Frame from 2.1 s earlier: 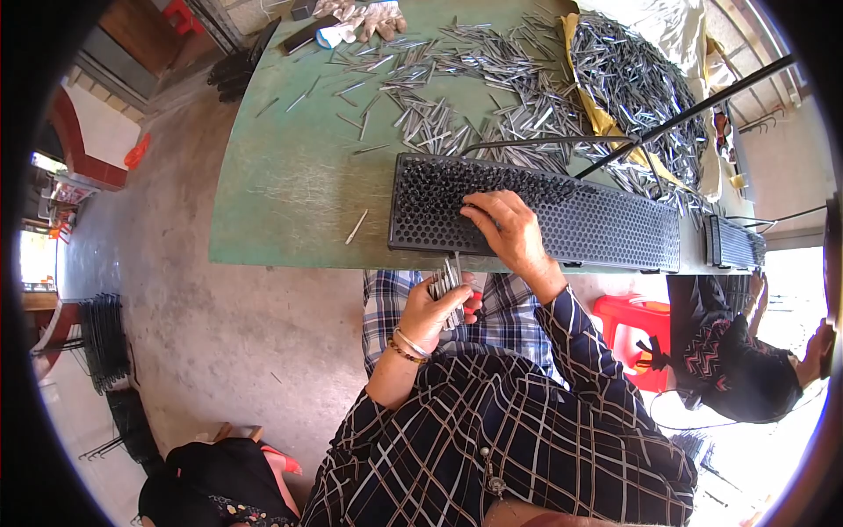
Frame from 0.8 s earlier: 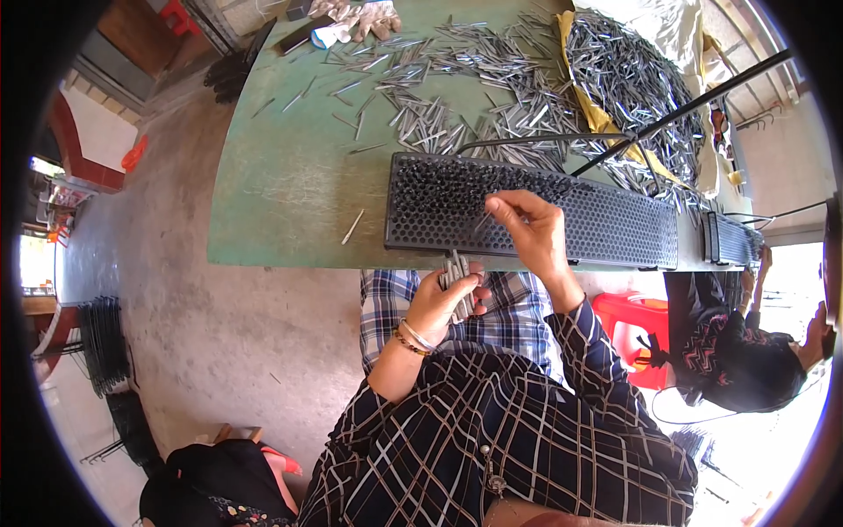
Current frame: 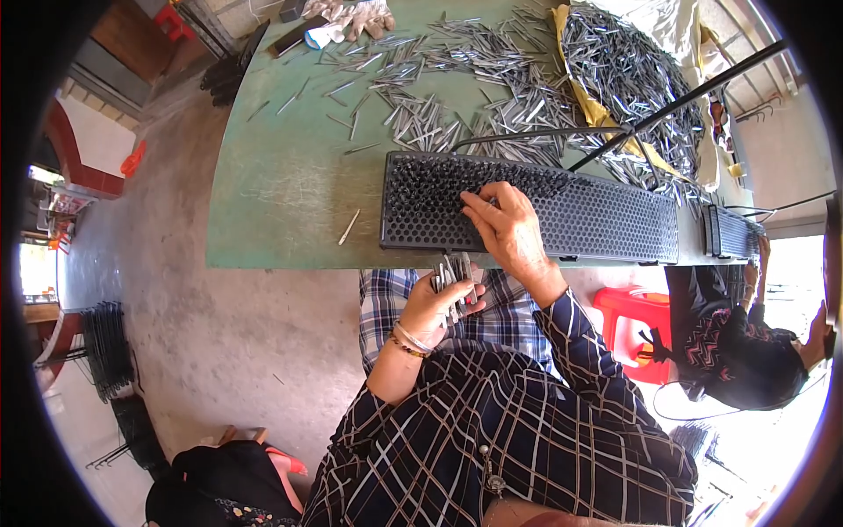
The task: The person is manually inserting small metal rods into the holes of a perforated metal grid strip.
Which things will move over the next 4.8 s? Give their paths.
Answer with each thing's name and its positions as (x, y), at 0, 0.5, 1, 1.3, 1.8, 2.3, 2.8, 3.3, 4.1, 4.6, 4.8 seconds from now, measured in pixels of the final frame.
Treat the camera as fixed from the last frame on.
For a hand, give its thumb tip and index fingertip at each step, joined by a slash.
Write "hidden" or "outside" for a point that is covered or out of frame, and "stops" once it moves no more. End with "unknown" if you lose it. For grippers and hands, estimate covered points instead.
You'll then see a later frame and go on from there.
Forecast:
bundle of thin metal rods: (453, 283) (442, 284) (428, 283) (401, 283) (398, 285) (411, 285) (419, 288) (399, 291) (418, 291) stops
left hand: (469, 283)/(474, 271) (454, 280)/(459, 268) (440, 274)/(442, 265) (411, 270)/(412, 261) (411, 268)/(412, 262) (421, 271)/(429, 265) (427, 278)/(433, 270) (408, 274)/(413, 265) (433, 281)/(434, 275) stops
right hand: (472, 215)/(470, 197) (474, 215)/(469, 195) (437, 255)/(438, 251) (420, 219)/(420, 213) (407, 236)/(410, 228) (417, 207)/(418, 197) (418, 209)/(420, 199) (404, 214)/(407, 203) (413, 217)/(410, 202) stops

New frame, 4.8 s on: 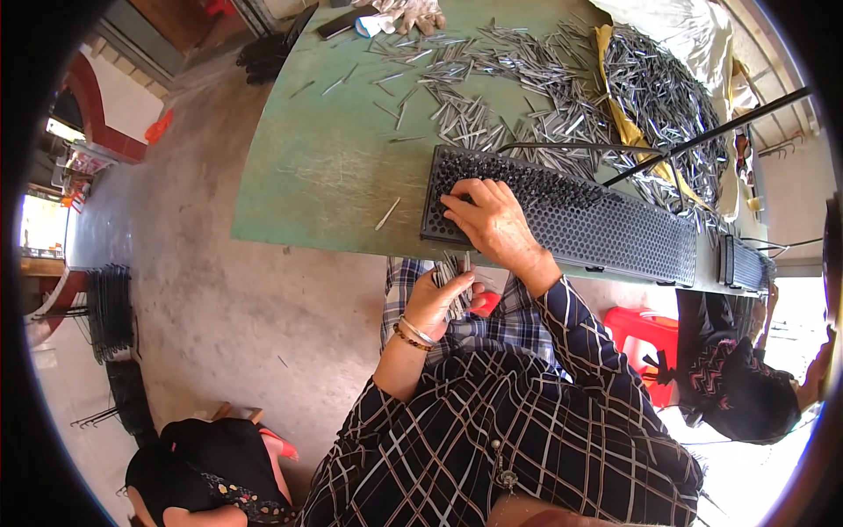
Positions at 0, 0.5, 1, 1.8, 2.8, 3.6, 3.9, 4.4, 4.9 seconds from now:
bundle of thin metal rods: (453, 283) (450, 277) (454, 281) (457, 284) (454, 286) (440, 281) (439, 280) (435, 280) (443, 283)
left hand: (469, 275)/(469, 269) (468, 265)/(470, 259) (468, 271)/(471, 265) (469, 277)/(478, 269) (468, 277)/(481, 265) (447, 263)/(457, 260) (446, 267)/(457, 263) (444, 259)/(454, 255) (454, 265)/(465, 262)
right hand: (457, 213)/(454, 196) (473, 240)/(470, 235) (481, 202)/(484, 191) (468, 219)/(467, 206) (461, 250)/(465, 242) (444, 202)/(445, 195) (436, 203)/(438, 194) (441, 239)/(444, 230) (451, 200)/(454, 191)

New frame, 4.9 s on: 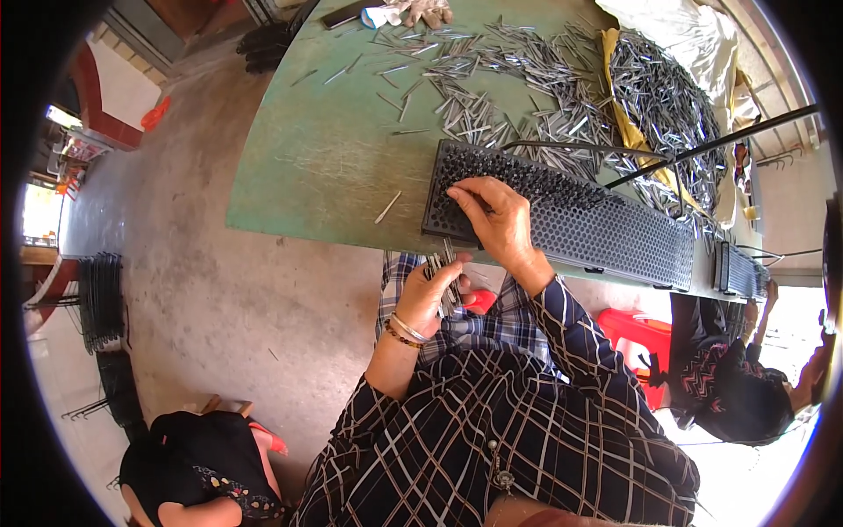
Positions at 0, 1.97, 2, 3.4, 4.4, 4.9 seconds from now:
right hand: (456, 195)/(459, 186) (474, 223)/(474, 225) (477, 217)/(476, 217) (473, 209)/(472, 194) (482, 235)/(479, 227) (480, 208)/(483, 197)

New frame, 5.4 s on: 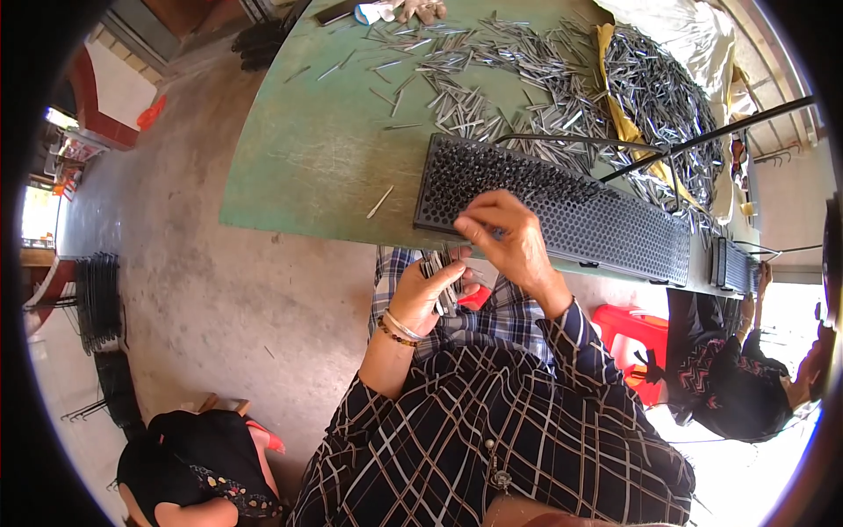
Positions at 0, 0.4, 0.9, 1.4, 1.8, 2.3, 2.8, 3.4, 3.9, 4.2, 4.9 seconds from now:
right hand: (466, 225)/(470, 213) (485, 200)/(485, 195) (475, 210)/(477, 199) (478, 213)/(482, 202) (454, 246)/(457, 244) (438, 191)/(439, 184) (424, 210)/(426, 197) (427, 213)/(431, 203) (429, 213)/(431, 202) (429, 210)/(432, 200) (441, 233)/(445, 235)

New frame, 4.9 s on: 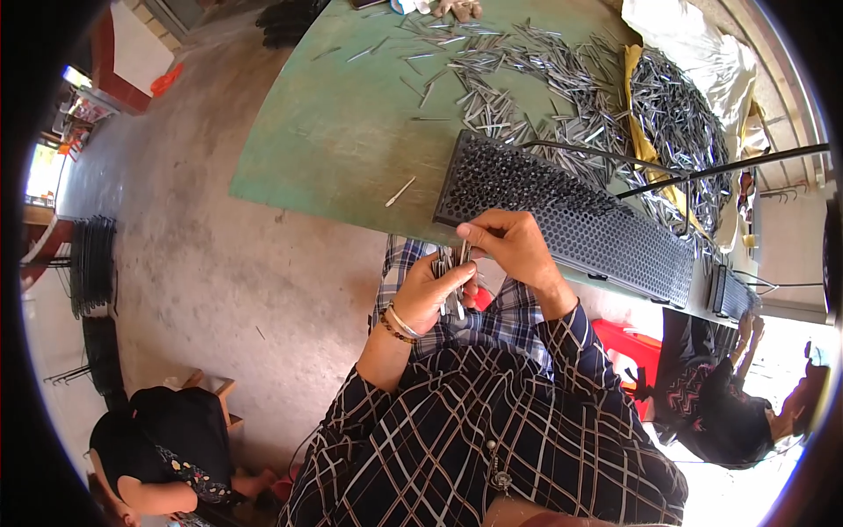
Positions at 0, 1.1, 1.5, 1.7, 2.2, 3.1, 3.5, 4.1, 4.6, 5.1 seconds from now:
bundle of thin metal rods: (448, 279) (422, 274) (435, 276) (442, 284) (434, 341) (474, 285) (476, 291) (471, 279) (465, 272) (462, 275)
thin metal rod: hidden (435, 226) (458, 243) (469, 207) hidden hidden hidden hidden hidden hidden
thin metal rod: hidden hidden hidden hidden hidden hidden hidden (486, 263) (505, 238) hidden
left hand: (470, 266)/(479, 260) (427, 243)/(440, 253) (450, 254)/(463, 263) (458, 267)/(469, 270) (447, 339)/(453, 337) (487, 278)/(497, 273) (492, 285)/(501, 280) (490, 276)/(499, 275) (488, 262)/(497, 260) (481, 272)/(489, 268)
right hand: (464, 230)/(466, 232) (455, 205)/(460, 192) (469, 224)/(468, 214) (481, 197)/(481, 185) (469, 213)/(471, 196) (526, 201)/(525, 188) (520, 198)/(523, 181) (508, 213)/(509, 195) (521, 223)/(515, 220) (529, 204)/(530, 193)

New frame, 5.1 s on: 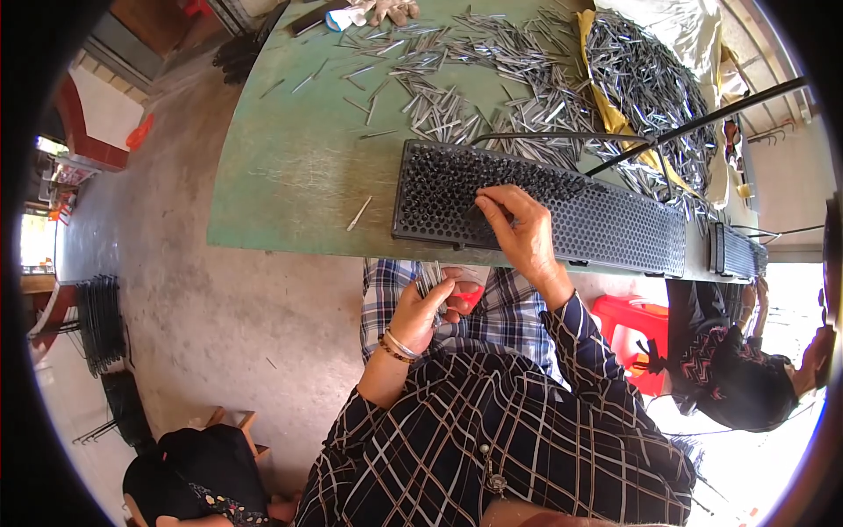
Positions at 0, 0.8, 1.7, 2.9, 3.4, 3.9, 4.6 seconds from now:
left hand: (449, 280)/(459, 274) (456, 287)/(468, 282) (453, 284)/(470, 279) (433, 275)/(444, 272) (428, 271)/(440, 268) (434, 270)/(447, 263) (430, 267)/(440, 261)
right hand: (484, 204)/(483, 192) (476, 217)/(475, 201) (448, 270)/(450, 265) (431, 218)/(430, 203) (428, 224)/(430, 210) (440, 258)/(441, 254) (447, 257)/(446, 250)

